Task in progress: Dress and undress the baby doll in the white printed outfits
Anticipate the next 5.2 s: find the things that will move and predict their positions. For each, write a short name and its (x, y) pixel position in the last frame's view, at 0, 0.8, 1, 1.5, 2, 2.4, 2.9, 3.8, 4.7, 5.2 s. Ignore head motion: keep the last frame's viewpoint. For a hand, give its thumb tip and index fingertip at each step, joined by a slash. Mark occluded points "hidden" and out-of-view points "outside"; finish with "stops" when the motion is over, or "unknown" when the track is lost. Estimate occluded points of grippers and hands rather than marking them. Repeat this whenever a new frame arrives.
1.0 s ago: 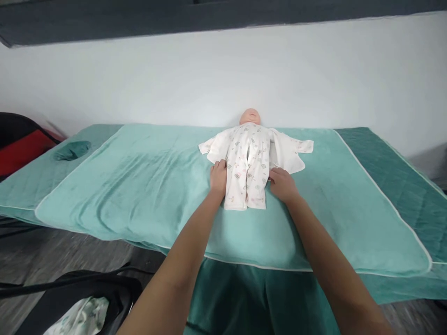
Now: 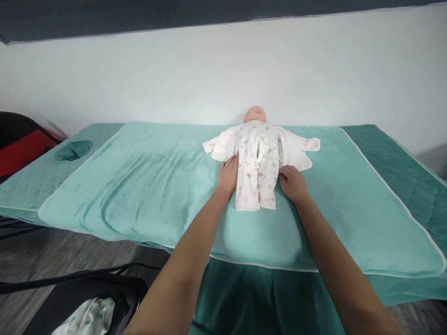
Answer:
left hand: (240, 168)/(238, 153) (234, 166)/(236, 165) (234, 166)/(236, 164) (234, 166)/(236, 165) (233, 165)/(235, 164) (234, 165)/(235, 164) (233, 165)/(235, 164) (233, 164)/(235, 164) (242, 170)/(245, 163) (244, 173)/(247, 162)
right hand: (284, 176)/(278, 178) (268, 206)/(268, 195) (272, 206)/(269, 198) (268, 213)/(269, 207) (243, 206)/(242, 203) (248, 203)/(248, 203) (248, 210)/(248, 207) (271, 210)/(268, 205) (272, 180)/(266, 175) (267, 177)/(265, 174)

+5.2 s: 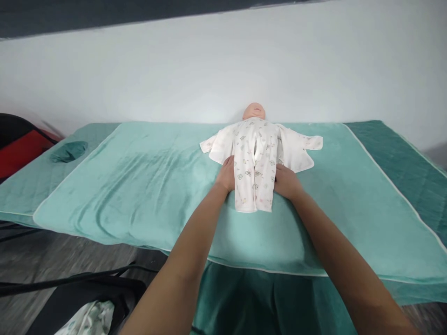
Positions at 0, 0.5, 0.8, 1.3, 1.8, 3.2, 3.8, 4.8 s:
white printed baby shirt: (256, 134) (256, 134) (256, 134) (256, 136) (255, 138) (252, 140) (254, 141) (255, 147)
left hand: (244, 174)/(246, 162) (241, 170)/(244, 165) (237, 171)/(237, 172) (231, 172)/(234, 175) (222, 164)/(224, 162) (215, 153)/(210, 151) (241, 139)/(238, 145) (248, 115)/(253, 111)
right hand: (268, 178)/(265, 175) (272, 175)/(271, 177) (270, 176)/(268, 176) (279, 168)/(280, 173) (299, 159)/(309, 157) (267, 127)/(265, 127) (266, 126)/(262, 125) (258, 116)/(255, 117)

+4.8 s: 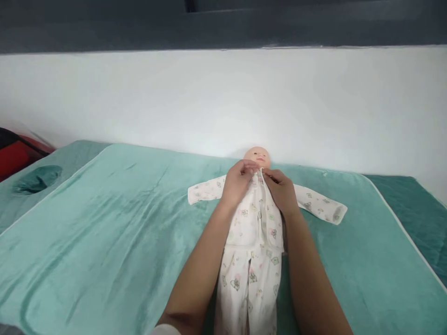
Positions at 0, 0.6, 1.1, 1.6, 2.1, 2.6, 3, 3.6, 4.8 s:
left hand: (251, 171)/(258, 167) (253, 175)/(256, 175) (257, 176)/(257, 173) (251, 181)/(257, 173) (249, 178)/(257, 174) (246, 177)/(255, 179) (246, 177)/(254, 180) (246, 177)/(256, 178) (245, 178)/(255, 175)
right hand: (263, 174)/(260, 171) (259, 180)/(256, 176) (258, 183)/(254, 178) (257, 182)/(256, 179) (260, 179)/(257, 178) (260, 179)/(259, 182) (260, 179)/(259, 185) (262, 176)/(260, 187) (265, 177)/(261, 183)

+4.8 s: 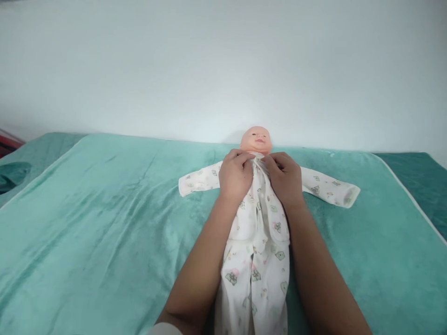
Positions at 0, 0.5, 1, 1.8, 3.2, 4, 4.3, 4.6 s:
left hand: (244, 163)/(256, 159) (250, 181)/(257, 175) (254, 178)/(255, 177) (253, 177)/(255, 177) (252, 179)/(256, 181) stops
right hand: (269, 159)/(263, 167) (261, 182)/(265, 180) (266, 175)/(265, 176) (264, 177)/(259, 175) (259, 186)/(260, 181) stops

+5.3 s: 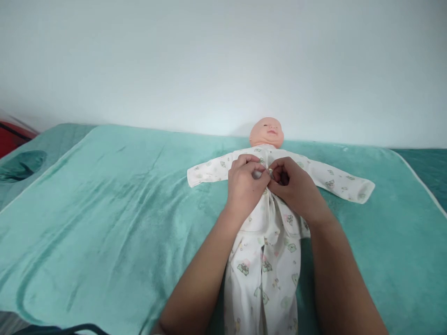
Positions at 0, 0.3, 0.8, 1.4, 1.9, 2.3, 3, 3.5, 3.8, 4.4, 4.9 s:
left hand: (264, 172)/(266, 175) (264, 172)/(267, 175) (260, 174)/(264, 177) (262, 173)/(272, 170) (264, 171)/(267, 169) (264, 173)/(268, 172) (266, 169)/(267, 170) (265, 167)/(267, 170) (265, 168)/(269, 172) (264, 169)/(271, 165) (269, 188)/(272, 190)
right hand: (269, 181)/(271, 173) (269, 181)/(270, 173) (272, 177)/(273, 173) (275, 173)/(275, 172) (271, 180)/(275, 175) (275, 180)/(272, 173) (277, 170)/(275, 171) (273, 170)/(272, 170) (269, 176)/(270, 170) (275, 190)/(278, 183) (279, 196)/(286, 206)

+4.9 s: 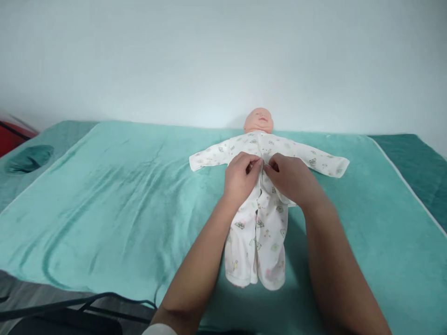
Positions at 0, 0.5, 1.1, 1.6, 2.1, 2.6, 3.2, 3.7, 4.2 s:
white printed baby shirt: (261, 163) (259, 165) (260, 163) (260, 164) (259, 164) (258, 163) (256, 164) (259, 168) (262, 172)
left hand: (259, 161)/(261, 163) (257, 164)/(258, 166) (260, 164)/(258, 166) (261, 165)/(258, 168) (261, 167)/(258, 169) (259, 167)/(253, 165) (249, 166)/(247, 166) (243, 168)/(242, 170) (226, 211)/(229, 206)
right hand: (268, 168)/(273, 175) (260, 166)/(264, 168) (261, 170)/(262, 164) (258, 174)/(260, 165) (258, 174)/(262, 171) (257, 176)/(259, 170) (255, 183)/(260, 172) (263, 206)/(268, 208) (275, 290)/(279, 270)

